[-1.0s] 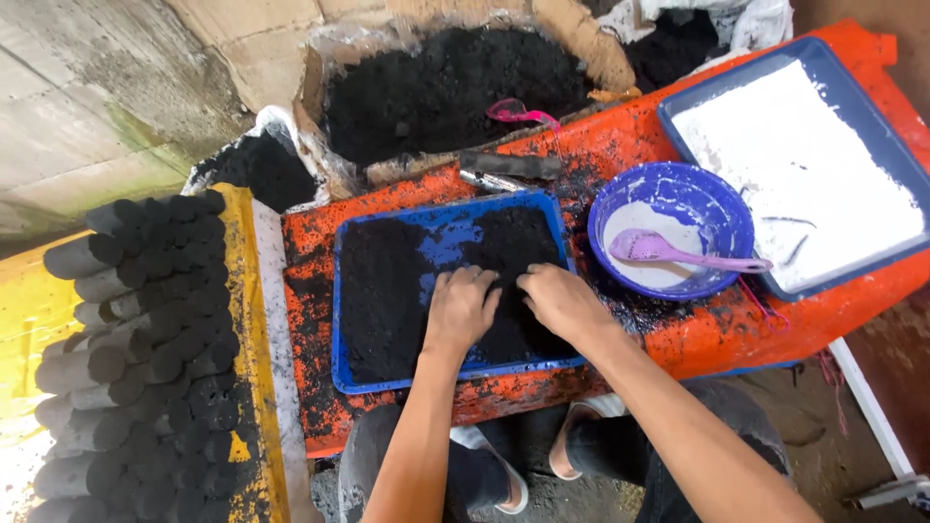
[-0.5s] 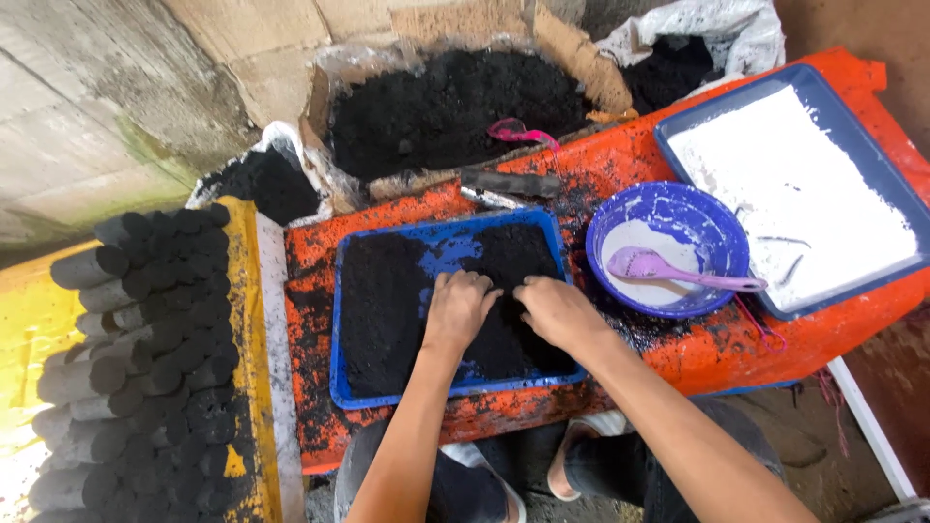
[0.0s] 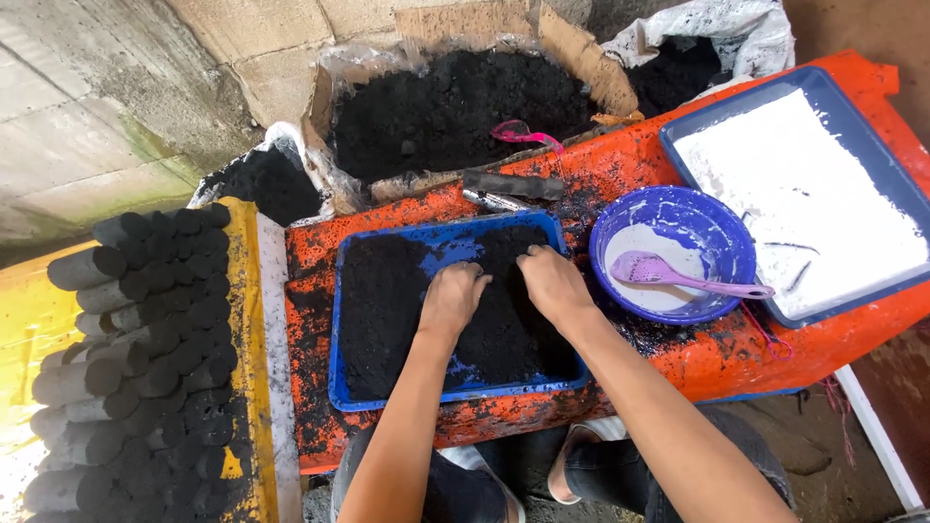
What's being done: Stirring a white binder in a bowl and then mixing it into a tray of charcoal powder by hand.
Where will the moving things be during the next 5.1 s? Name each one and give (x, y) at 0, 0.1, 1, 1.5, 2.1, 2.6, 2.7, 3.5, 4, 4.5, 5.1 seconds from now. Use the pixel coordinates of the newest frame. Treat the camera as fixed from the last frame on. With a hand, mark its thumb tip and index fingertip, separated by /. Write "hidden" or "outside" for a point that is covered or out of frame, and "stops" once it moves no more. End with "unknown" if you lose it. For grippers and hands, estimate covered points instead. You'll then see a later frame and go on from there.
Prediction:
left hand: (485, 280)/(477, 279) (487, 279)/(476, 280) (489, 294)/(492, 279) (489, 335)/(486, 298) (494, 308)/(489, 303) (475, 320)/(476, 308) (487, 309)/(486, 301) (487, 299)/(488, 282) (500, 287)/(490, 287) (497, 293)/(493, 287) (485, 332)/(485, 305)
right hand: (528, 277)/(524, 265) (531, 278)/(528, 271) (531, 308)/(526, 283) (526, 329)/(525, 312) (524, 292)/(529, 300) (523, 306)/(528, 312) (521, 298)/(529, 307) (516, 308)/(515, 286) (520, 332)/(518, 310) (522, 298)/(529, 304) (536, 318)/(531, 306)

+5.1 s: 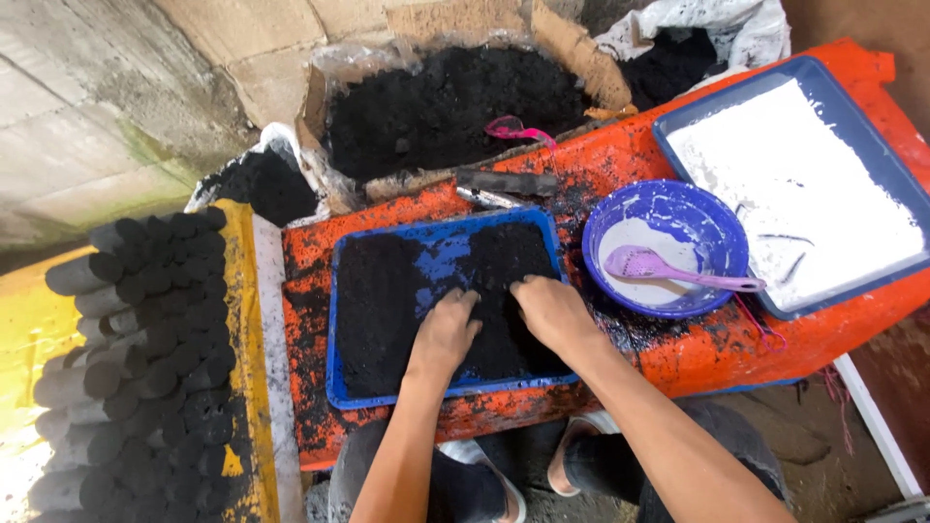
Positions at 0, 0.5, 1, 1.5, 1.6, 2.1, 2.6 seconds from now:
left hand: (476, 326)/(476, 299) (473, 328)/(470, 310) (489, 298)/(491, 286) (491, 300)/(491, 286) (495, 293)/(488, 286) (491, 298)/(487, 291) (479, 298)/(475, 261)
right hand: (527, 311)/(523, 299) (517, 304)/(511, 297) (527, 289)/(521, 269) (524, 299)/(527, 301) (514, 295)/(523, 300) (519, 302)/(513, 292) (506, 323)/(488, 271)

